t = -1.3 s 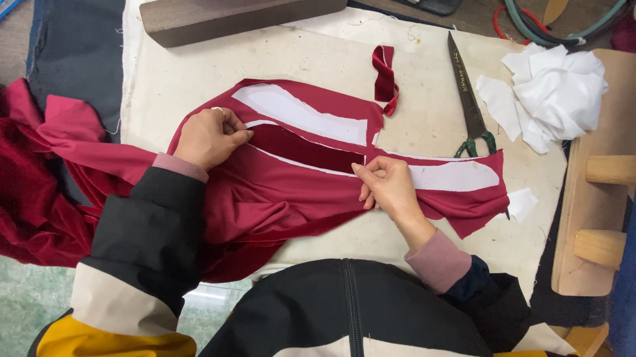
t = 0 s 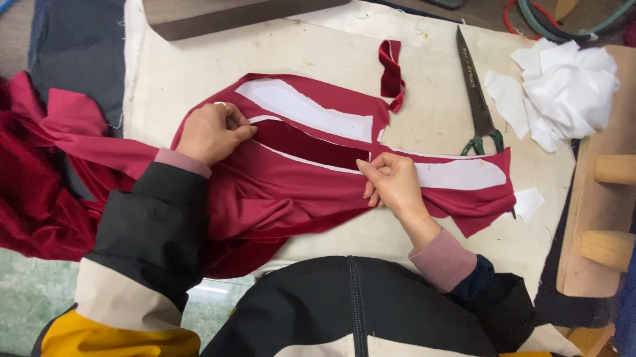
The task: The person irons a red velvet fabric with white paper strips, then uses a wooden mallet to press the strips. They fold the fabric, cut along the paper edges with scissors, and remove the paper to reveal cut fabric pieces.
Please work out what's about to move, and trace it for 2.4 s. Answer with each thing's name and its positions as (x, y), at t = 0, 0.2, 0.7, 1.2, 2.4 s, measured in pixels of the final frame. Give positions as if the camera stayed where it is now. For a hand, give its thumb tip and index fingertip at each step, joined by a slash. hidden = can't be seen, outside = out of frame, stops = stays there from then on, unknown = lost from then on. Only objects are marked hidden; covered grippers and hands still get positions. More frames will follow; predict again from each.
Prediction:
left hand: (252, 133)/(248, 131) (252, 133)/(249, 131) (247, 125)/(237, 119) (244, 128)/(243, 125) (238, 125)/(237, 126)

